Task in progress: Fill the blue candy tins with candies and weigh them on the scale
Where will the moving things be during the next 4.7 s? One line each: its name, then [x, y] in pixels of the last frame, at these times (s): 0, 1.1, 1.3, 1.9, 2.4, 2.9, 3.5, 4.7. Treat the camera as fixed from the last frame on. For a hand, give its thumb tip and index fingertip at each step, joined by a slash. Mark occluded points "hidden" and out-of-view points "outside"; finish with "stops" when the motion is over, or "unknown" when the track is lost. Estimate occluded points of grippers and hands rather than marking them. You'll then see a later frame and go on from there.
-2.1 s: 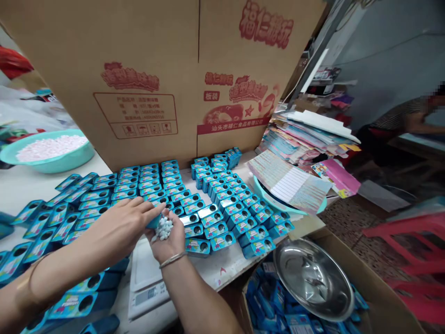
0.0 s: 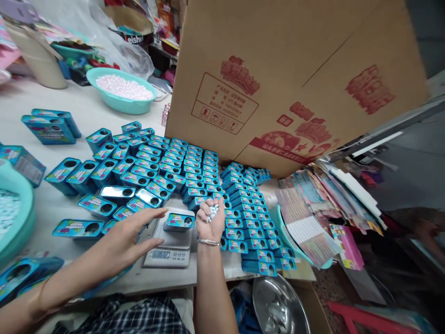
blue candy tin: [179, 222] [209, 199] [208, 198] [190, 205] [182, 219] [182, 219] [184, 218] [188, 199]
handful of pale blue candies: [212, 212] [211, 214] [209, 212] [226, 220] [234, 223] [231, 221] [222, 218] [215, 220]
left hand: [160, 238]/[165, 211] [203, 203]/[214, 195] [207, 201]/[215, 192] [189, 211]/[194, 190] [168, 213]/[171, 182] [169, 215]/[174, 186] [179, 223]/[188, 208] [191, 207]/[192, 193]
right hand: [222, 197]/[217, 205] [221, 204]/[219, 204] [219, 202]/[218, 201] [232, 211]/[234, 209] [239, 213]/[242, 212] [236, 209]/[240, 209] [229, 209]/[230, 207] [221, 209]/[222, 206]

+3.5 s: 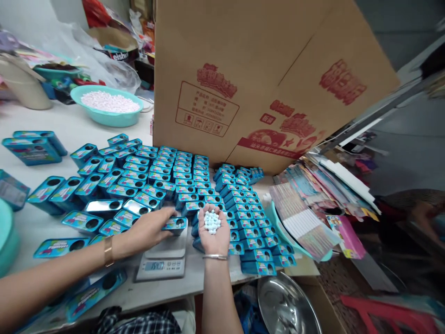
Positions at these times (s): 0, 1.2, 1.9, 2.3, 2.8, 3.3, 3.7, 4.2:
blue candy tin: [174, 225] [173, 206] [169, 231] [169, 231] [171, 229] stops
handful of pale blue candies: [212, 222] [206, 224] [219, 223] [218, 223] [207, 221] [197, 220] [196, 220] [199, 218]
left hand: [169, 232]/[178, 215] [178, 214]/[178, 200] [144, 220]/[142, 188] [157, 233]/[162, 202] [173, 237]/[180, 211] [186, 226]/[189, 216] [186, 223]/[189, 217] [190, 221]/[193, 215]
right hand: [219, 212]/[219, 210] [211, 212]/[211, 209] [225, 213]/[225, 209] [224, 213]/[224, 209] [214, 208]/[214, 208] [205, 205]/[203, 207] [205, 205]/[203, 207] [206, 204]/[206, 206]

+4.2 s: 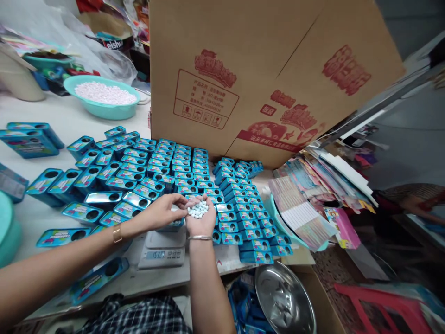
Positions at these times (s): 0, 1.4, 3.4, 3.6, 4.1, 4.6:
blue candy tin: [172, 224] [16, 145] [58, 162] stops
blue candy tin: [99, 280] [99, 280] [99, 280] [99, 280] [171, 222] [171, 223]
handful of pale blue candies: [198, 210] [217, 210] [214, 213] [212, 213] [200, 212] [194, 213]
left hand: [189, 212]/[191, 207] [55, 137]/[46, 130] [101, 251]/[91, 212] [116, 246]/[110, 211] [173, 228]/[174, 205] [179, 225]/[180, 210]
right hand: [205, 196]/[205, 198] [218, 199]/[225, 199] [217, 199]/[220, 202] [215, 199]/[218, 202] [207, 197]/[205, 200] [203, 197]/[200, 200]

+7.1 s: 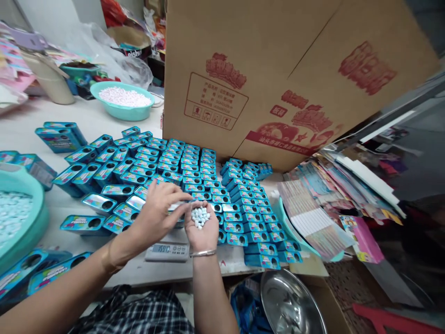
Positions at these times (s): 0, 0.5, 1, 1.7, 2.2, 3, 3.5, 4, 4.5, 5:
blue candy tin: [175, 216] [175, 218] [179, 208] [189, 202] [188, 201] [179, 217] stops
handful of pale blue candies: [200, 216] [223, 219] [205, 216] [200, 214] [208, 213] [220, 214] [215, 212] [218, 213] [212, 211] [202, 204]
left hand: [188, 204]/[192, 201] [174, 226]/[175, 202] [180, 214]/[184, 201] [190, 208]/[200, 196] [188, 209]/[185, 193] [138, 209]/[131, 183] [155, 220]/[156, 203] [161, 215]/[159, 197] [173, 221]/[171, 200] [186, 213]/[189, 199]
right hand: [205, 202]/[207, 204] [228, 206]/[231, 209] [213, 205]/[213, 205] [208, 202]/[208, 202] [214, 203]/[215, 203] [227, 202]/[226, 205] [220, 197]/[220, 201] [224, 202]/[225, 202] [218, 197]/[218, 201] [212, 190]/[208, 195]

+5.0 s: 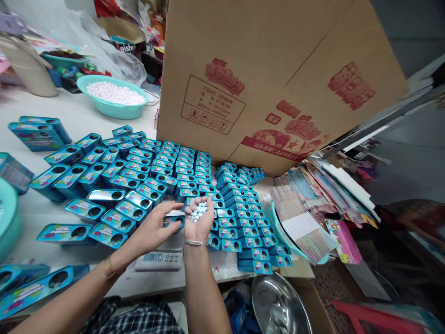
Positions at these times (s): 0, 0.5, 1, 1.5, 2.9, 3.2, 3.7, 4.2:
handful of pale blue candies: [198, 212] [198, 211] [199, 210] [199, 211] [198, 211] [199, 211] [203, 210] [212, 213]
left hand: [181, 221]/[184, 206] [188, 211]/[192, 205] [188, 211]/[193, 204] [189, 213]/[193, 207] [188, 217]/[193, 207] [191, 215]/[194, 208] [188, 214]/[189, 205] [172, 234]/[183, 213]
right hand: [209, 196]/[204, 202] [211, 197]/[205, 202] [211, 197]/[206, 201] [209, 198]/[205, 202] [209, 197]/[204, 202] [208, 197]/[204, 203] [210, 197]/[208, 201] [218, 201]/[219, 207]

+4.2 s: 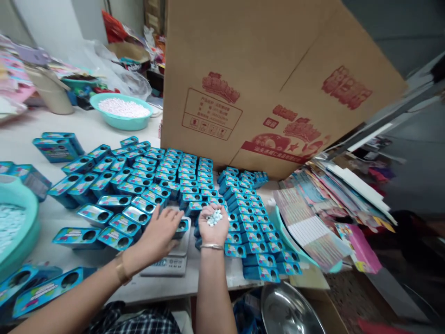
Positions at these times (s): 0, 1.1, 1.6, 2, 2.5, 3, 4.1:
blue candy tin: [178, 226] [109, 142] stops
blue candy tin: [64, 140] [64, 140] [66, 141] [112, 175] [178, 223] stops
blue candy tin: [56, 150] [56, 150] [62, 152] [106, 186] [168, 234] [108, 298] [112, 276]
handful of pale blue candies: [215, 217] hidden [219, 227] [226, 230] [244, 247] [226, 242] [210, 227]
left hand: [176, 238]/[187, 217] [114, 135]/[113, 133] [64, 138]/[62, 132] unknown

